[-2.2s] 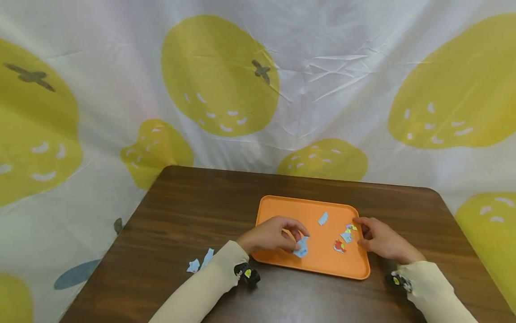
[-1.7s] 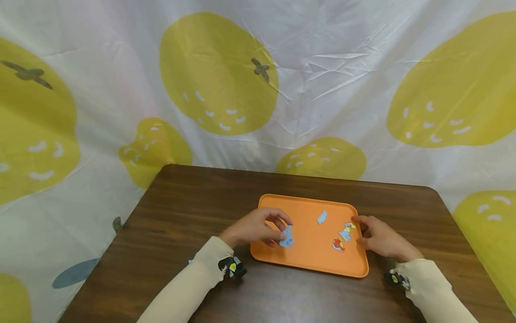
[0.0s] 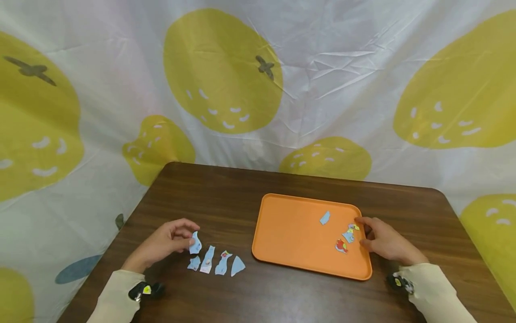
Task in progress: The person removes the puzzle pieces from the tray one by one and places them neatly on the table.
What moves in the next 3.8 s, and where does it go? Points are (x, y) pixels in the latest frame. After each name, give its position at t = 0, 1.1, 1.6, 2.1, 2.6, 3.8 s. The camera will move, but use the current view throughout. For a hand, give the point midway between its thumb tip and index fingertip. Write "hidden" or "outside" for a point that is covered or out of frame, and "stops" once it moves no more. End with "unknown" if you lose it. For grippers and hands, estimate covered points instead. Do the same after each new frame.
wide light blue puzzle piece: (195, 244) (182, 259) stops
left hand: (204, 231) (193, 245) (191, 230) (206, 212) (241, 205) (321, 202)

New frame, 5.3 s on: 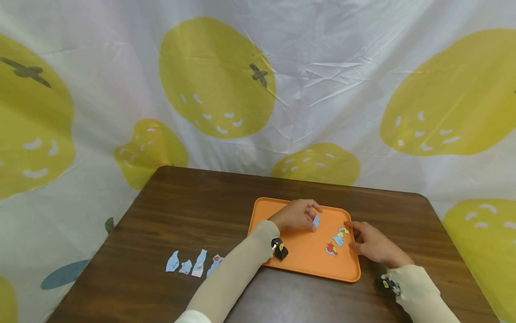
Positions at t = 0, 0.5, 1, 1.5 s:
narrow light blue puzzle piece: (316, 221) (310, 218) (304, 215) (293, 209)
left hand: (319, 216) (311, 213) (306, 210) (296, 205)

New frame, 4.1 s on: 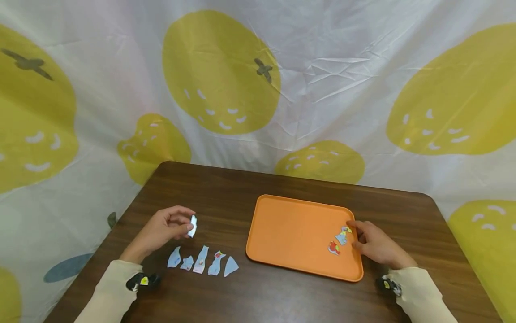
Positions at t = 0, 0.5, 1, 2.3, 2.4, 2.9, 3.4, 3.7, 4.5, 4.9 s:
narrow light blue puzzle piece: (193, 226) (177, 239) (167, 247) (162, 255) stops
left hand: (200, 217) (187, 227) (178, 237) (182, 229) (184, 227) (199, 221) (228, 215) (247, 212) (294, 219) (317, 228)

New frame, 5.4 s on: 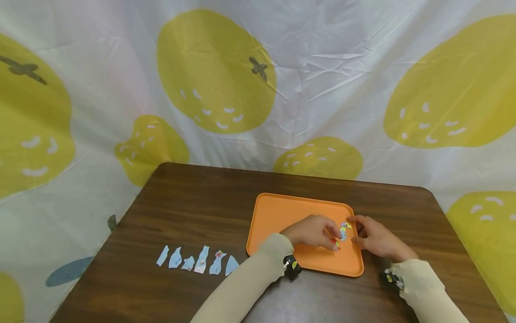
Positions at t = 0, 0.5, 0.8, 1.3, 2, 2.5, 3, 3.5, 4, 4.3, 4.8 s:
red and yellow puzzle piece: (335, 245) (333, 246) (331, 246) (328, 243) (321, 230) (309, 226) (289, 225) (265, 219) (231, 218) (205, 219) (175, 228)
left hand: (336, 240) (336, 238) (335, 240) (331, 241) (322, 226) (311, 221) (293, 219) (269, 213) (236, 211) (212, 212) (185, 221)

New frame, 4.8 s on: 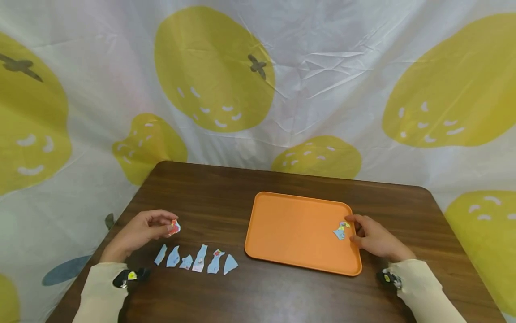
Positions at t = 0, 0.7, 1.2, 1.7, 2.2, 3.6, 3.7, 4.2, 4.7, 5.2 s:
red and yellow puzzle piece: (173, 227) (151, 251) stops
left hand: (183, 219) (161, 243) (160, 245) (168, 230) (180, 215) (246, 194) (251, 194) (278, 194) (304, 202) (327, 211)

